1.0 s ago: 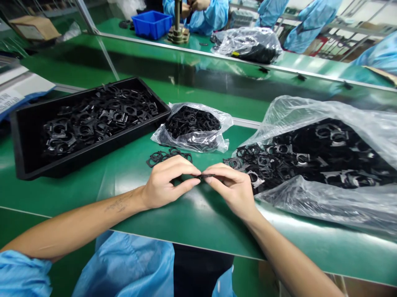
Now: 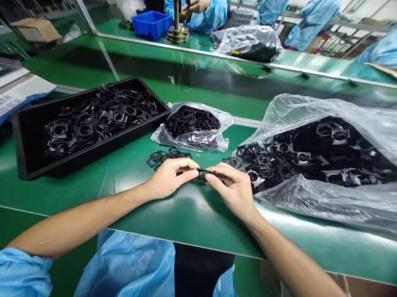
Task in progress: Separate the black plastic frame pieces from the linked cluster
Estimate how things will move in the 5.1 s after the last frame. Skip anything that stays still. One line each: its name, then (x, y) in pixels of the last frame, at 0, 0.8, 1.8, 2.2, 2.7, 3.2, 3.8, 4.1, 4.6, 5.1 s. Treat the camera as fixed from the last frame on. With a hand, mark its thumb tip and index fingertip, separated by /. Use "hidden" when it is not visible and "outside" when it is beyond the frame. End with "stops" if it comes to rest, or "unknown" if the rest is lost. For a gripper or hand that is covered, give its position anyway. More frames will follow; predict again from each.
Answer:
left hand: (201, 171)/(199, 175) (199, 171)/(198, 168) (200, 172)/(196, 165) (200, 169)/(197, 164) (195, 168)/(194, 167) (196, 173)/(199, 172) stops
right hand: (204, 173)/(202, 173) (205, 171)/(201, 170) (203, 179)/(205, 159) (206, 173)/(205, 161) (201, 179)/(201, 166) (205, 176)/(202, 173) stops

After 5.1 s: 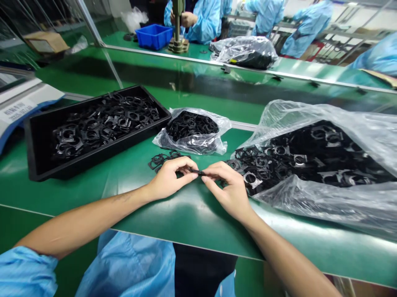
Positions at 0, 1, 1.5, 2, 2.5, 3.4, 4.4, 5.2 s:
black plastic frame piece: hidden hidden hidden hidden hidden hidden (233, 165) (203, 165)
left hand: (197, 174)/(197, 173) (197, 178)/(197, 180) (199, 173)/(200, 171) (198, 168)/(199, 168) (154, 126)/(148, 120) (124, 132)/(131, 131) (192, 170)/(192, 172) (191, 162)/(193, 158)
right hand: (204, 174)/(200, 174) (201, 178)/(197, 180) (202, 173)/(206, 174) (206, 175)/(206, 173) (206, 174)/(203, 176) (203, 174)/(201, 177) (235, 166)/(231, 161) (210, 166)/(207, 163)

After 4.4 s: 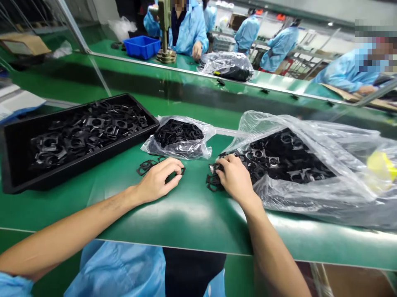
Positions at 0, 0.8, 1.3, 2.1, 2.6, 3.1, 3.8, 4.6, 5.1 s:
black plastic frame piece: (218, 167) (189, 168) (189, 170) (188, 185) (189, 187) (189, 186) (188, 179) (191, 180) (188, 177)
left hand: (179, 173)/(180, 176) (178, 165)/(180, 162) (181, 175)/(183, 169) (182, 187)/(188, 184) (179, 191)/(190, 186) unknown
right hand: (219, 168)/(215, 164) (195, 169)/(193, 166) (190, 172)/(194, 165) (191, 190)/(187, 180) (190, 193)/(190, 187) (189, 191)/(189, 188) (189, 178)/(190, 182) (190, 181)/(191, 184) (189, 180)/(194, 182)

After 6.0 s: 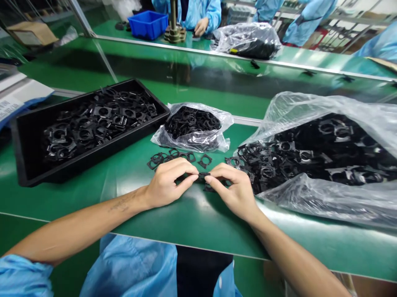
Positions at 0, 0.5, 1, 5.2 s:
black plastic frame piece: (203, 176) (207, 173) (202, 170) (204, 188)
left hand: (197, 175)/(197, 176) (197, 176)/(202, 175) (194, 169)/(196, 168) unknown
right hand: (205, 174)/(207, 183) (211, 167)/(215, 179) (207, 172)/(207, 174) (206, 189)/(208, 184)

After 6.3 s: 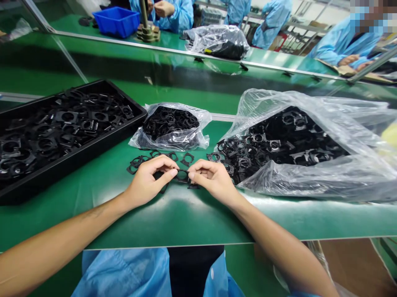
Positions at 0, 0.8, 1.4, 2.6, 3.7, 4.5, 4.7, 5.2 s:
right hand: (185, 173)/(189, 176) (187, 176)/(187, 179) (187, 176)/(186, 179) (188, 178)/(187, 181) (186, 180)/(185, 184) (190, 169)/(191, 173) (189, 171)/(188, 173) (190, 170)/(187, 170)

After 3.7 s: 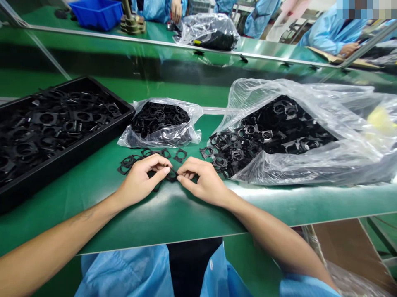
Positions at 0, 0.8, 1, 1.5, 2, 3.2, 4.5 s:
black plastic frame piece: (172, 175) (177, 168) (176, 168) (176, 168) (176, 168) (175, 166) (177, 174)
left hand: (170, 167)/(171, 170) (173, 167)/(173, 164) (170, 165)/(171, 165) (171, 169)/(170, 167) (171, 168)/(170, 168) (173, 164)/(172, 166) (176, 173)/(176, 169)
right hand: (179, 176)/(178, 179) (182, 165)/(183, 168) (181, 167)/(180, 168) (182, 165)/(179, 165) (182, 166)/(181, 168) (177, 165)/(182, 164) (175, 169)/(177, 171)

